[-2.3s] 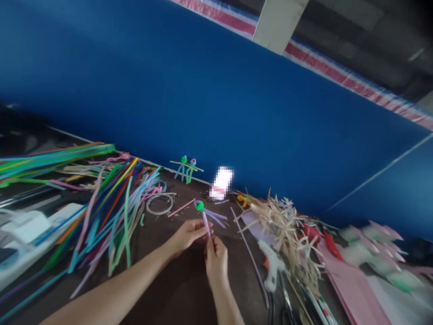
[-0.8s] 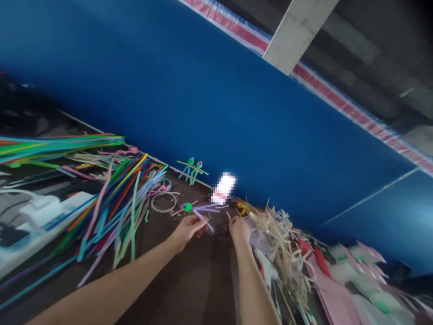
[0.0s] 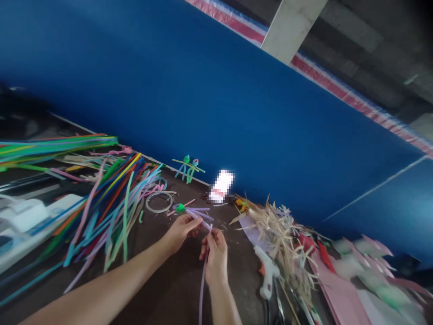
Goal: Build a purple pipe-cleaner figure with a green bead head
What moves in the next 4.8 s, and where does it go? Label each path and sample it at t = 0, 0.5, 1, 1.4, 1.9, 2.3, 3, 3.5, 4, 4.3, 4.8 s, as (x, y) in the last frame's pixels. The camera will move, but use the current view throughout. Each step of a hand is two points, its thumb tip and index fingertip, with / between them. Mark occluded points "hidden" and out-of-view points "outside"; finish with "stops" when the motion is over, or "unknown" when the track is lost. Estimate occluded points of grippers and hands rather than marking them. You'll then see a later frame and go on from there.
purple pipe-cleaner figure with green head: (191, 214) (189, 218) (188, 220) (185, 224) (184, 224) (185, 222) (186, 222) stops
left hand: (203, 219)/(201, 224) (206, 226)/(200, 225) (208, 231)/(206, 231) (208, 231)/(208, 229) (207, 233)/(207, 233) (207, 232)/(207, 232) (206, 235)/(205, 234) (207, 234)/(205, 236) (208, 234)/(206, 238) (207, 233)/(206, 237) (207, 232)/(205, 233)

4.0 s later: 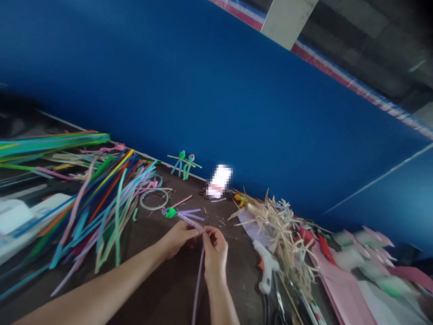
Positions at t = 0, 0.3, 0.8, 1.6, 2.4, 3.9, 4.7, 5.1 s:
white hot glue gun: (267, 264) (267, 264) (267, 264) (267, 263) (233, 241) (271, 265) stops
right hand: (205, 232)/(204, 229) (205, 232)/(207, 225) (203, 233)/(202, 235) (268, 267)/(274, 279) (233, 258)/(237, 251) (204, 235)/(202, 228) (208, 237)/(206, 235) (206, 237)/(203, 235)

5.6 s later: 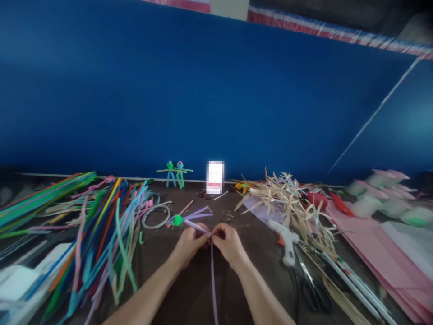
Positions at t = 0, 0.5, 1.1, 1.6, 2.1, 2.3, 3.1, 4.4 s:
long purple pipe cleaner: (213, 280) (209, 280) (206, 281) (206, 280) (192, 283) (193, 283) (192, 282) (259, 277)
left hand: (213, 233)/(210, 235) (209, 232)/(206, 234) (207, 230)/(204, 231) (208, 231)/(204, 229) (209, 231)/(203, 230) (209, 232)/(204, 230) (208, 233)/(203, 233) (206, 238)/(199, 237)

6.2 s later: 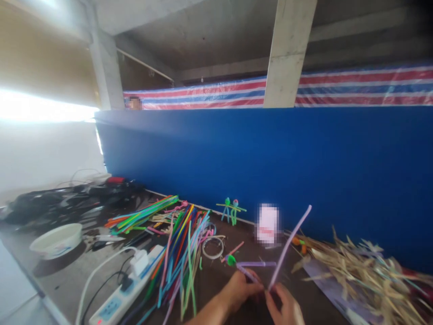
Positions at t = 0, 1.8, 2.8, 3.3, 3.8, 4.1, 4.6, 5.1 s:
purple pipe-cleaner figure with green head: (244, 268) (239, 267) (240, 268) (241, 268) (239, 266) (238, 271) (239, 297) outside
long purple pipe cleaner: hidden (240, 277) (274, 247) (281, 246) (268, 250) (263, 239) (256, 239) (230, 268)
left hand: (266, 286)/(259, 285) (262, 283)/(259, 280) (264, 286)/(258, 281) (265, 290)/(260, 286) (266, 288)/(259, 285) (266, 288)/(263, 289) (265, 298)/(275, 295) (280, 315)/(295, 317)

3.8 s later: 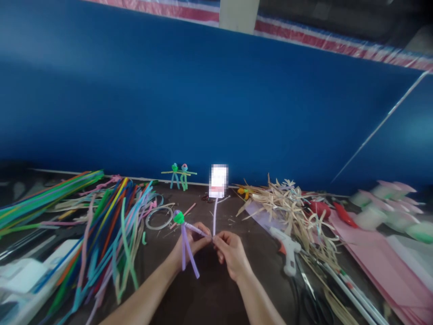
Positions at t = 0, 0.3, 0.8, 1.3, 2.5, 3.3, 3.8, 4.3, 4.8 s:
purple pipe-cleaner figure with green head: (187, 228) (185, 234) (184, 258) (200, 287) (193, 236) (195, 245) (192, 277) (186, 241) (189, 239)
long purple pipe cleaner: (216, 206) (211, 197) (203, 199) (167, 241) (235, 292) (235, 214) (217, 228) (213, 233) (215, 267)
left hand: (213, 238)/(208, 237) (212, 239)/(210, 240) (211, 248)/(219, 243) (221, 262)/(234, 259) (215, 238)/(213, 238) (220, 250)/(219, 249) (222, 268)/(225, 268) (212, 252)/(210, 252) (214, 244)/(212, 247)
right hand: (213, 235)/(216, 243) (214, 237)/(217, 243) (217, 245)/(220, 249) (228, 256)/(233, 260) (218, 245)/(217, 238) (221, 242)/(225, 253) (223, 259)/(226, 264) (221, 258)/(221, 254) (224, 259)/(213, 250)

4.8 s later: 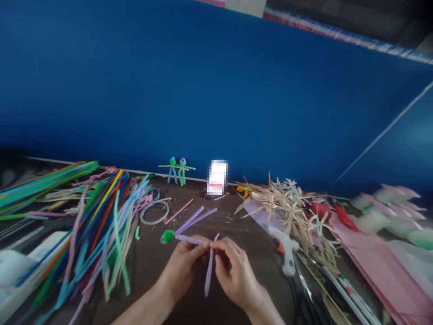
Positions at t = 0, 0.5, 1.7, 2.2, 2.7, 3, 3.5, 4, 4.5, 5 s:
purple pipe-cleaner figure with green head: (184, 237) (186, 238) (193, 242) (192, 243) (193, 263) (190, 245) (185, 239) (194, 237) stops
long purple pipe cleaner: (210, 268) (214, 273) (212, 202) (226, 208) (192, 214) (184, 225) (194, 298) (255, 297) (241, 295) (240, 295)
left hand: (210, 244)/(208, 247) (210, 241)/(212, 243) (215, 251)/(217, 255) (215, 252)/(216, 255) (214, 264)/(221, 265) (214, 254)/(216, 255) (209, 241)/(211, 239) (211, 248)/(214, 248) (213, 249)/(214, 251) (214, 251)/(215, 252)
right hand: (219, 260)/(208, 249) (219, 252)/(212, 246) (216, 244)/(220, 256) (218, 243)/(220, 256) (217, 248)/(220, 251) (219, 241)/(217, 250) (208, 256)/(206, 265) (219, 252)/(218, 257) (215, 245)/(218, 252) (210, 256)/(210, 263)

